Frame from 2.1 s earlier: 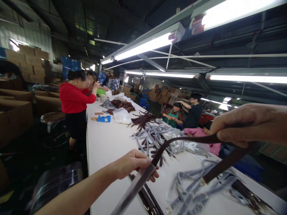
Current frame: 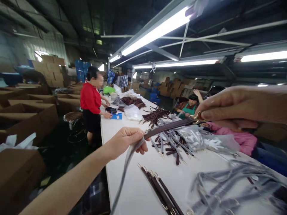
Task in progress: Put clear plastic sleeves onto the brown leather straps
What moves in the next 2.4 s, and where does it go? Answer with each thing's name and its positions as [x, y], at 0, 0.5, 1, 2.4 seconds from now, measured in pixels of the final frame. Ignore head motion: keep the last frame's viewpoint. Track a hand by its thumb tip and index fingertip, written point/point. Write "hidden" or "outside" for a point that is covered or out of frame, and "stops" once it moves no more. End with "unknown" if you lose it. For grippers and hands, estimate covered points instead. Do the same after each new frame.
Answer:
brown leather strap with gold clasps: [141, 140] [159, 166] [165, 184] [176, 212]
clear plastic sleeve: [125, 170] [152, 174] [159, 193] outside
left hand: [146, 132]/[148, 142] [174, 144]/[173, 158] [176, 161]/[178, 166] [229, 185]/[205, 155]

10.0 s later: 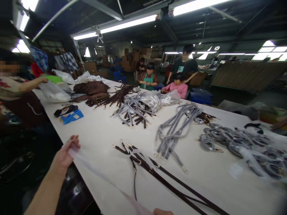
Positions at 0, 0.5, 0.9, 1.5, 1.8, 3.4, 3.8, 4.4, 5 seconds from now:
brown leather strap with gold clasps and buckle: [135, 182] [135, 182] [135, 182] [135, 168] [137, 178] [155, 197] [155, 197] [157, 202] [157, 199]
clear plastic sleeve: [110, 183] [117, 188] [105, 190] [102, 187] [121, 179] [134, 174] [138, 180] [136, 189] [142, 187]
left hand: [73, 144]/[75, 137] [90, 185]/[88, 177] [138, 202]/[138, 206] [109, 189]/[107, 189] [121, 164]/[124, 170] [137, 158]/[139, 153] [138, 160]/[142, 160] [140, 174]/[143, 171] [152, 190]/[153, 182]

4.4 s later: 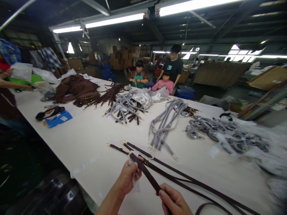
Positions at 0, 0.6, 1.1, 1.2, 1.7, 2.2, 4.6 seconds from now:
brown leather strap with gold clasps and buckle: [155, 184] [155, 182] [154, 183] [154, 184] [157, 183] [154, 182] [157, 194]
clear plastic sleeve: [135, 177] [141, 175] [142, 175] [141, 175] [146, 178] [143, 179] [142, 191]
left hand: [138, 163]/[141, 161] [150, 175]/[150, 169] [149, 183]/[151, 173] [150, 186]/[152, 175] [155, 191]/[156, 178] [153, 191]/[154, 178] [151, 175]/[154, 178]
right hand: [159, 189]/[158, 200] [156, 184]/[162, 200] [156, 184]/[154, 199] [155, 185]/[154, 200] [159, 187]/[158, 201] [159, 187]/[158, 199] unknown

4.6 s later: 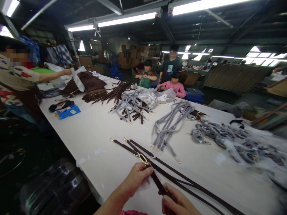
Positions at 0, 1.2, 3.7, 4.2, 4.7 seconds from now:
brown leather strap with gold clasps and buckle: [159, 186] [168, 186] [181, 194] [189, 189] [184, 185]
clear plastic sleeve: [144, 183] [155, 182] [150, 189] [155, 193] [152, 177]
left hand: [154, 170]/[156, 173] [160, 193]/[156, 190] [153, 179]/[155, 187] [160, 189]/[168, 194] [155, 176]/[157, 177]

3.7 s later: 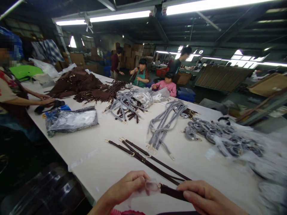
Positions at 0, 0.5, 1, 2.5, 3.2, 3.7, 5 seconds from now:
brown leather strap with gold clasps and buckle: [176, 193] [184, 188] [179, 184] hidden [182, 166] [175, 154] [198, 142]
clear plastic sleeve: [146, 191] [151, 195] [147, 179] [151, 147] [161, 164] [159, 161] [163, 162]
left hand: [148, 181]/[150, 188] [156, 190]/[163, 195] [150, 177]/[153, 177] [154, 135]/[153, 126] [156, 176]/[159, 173] [157, 180]/[160, 176] [161, 178]/[169, 168]
right hand: [182, 193]/[178, 204] [181, 185]/[183, 194] [165, 177]/[167, 179] unknown

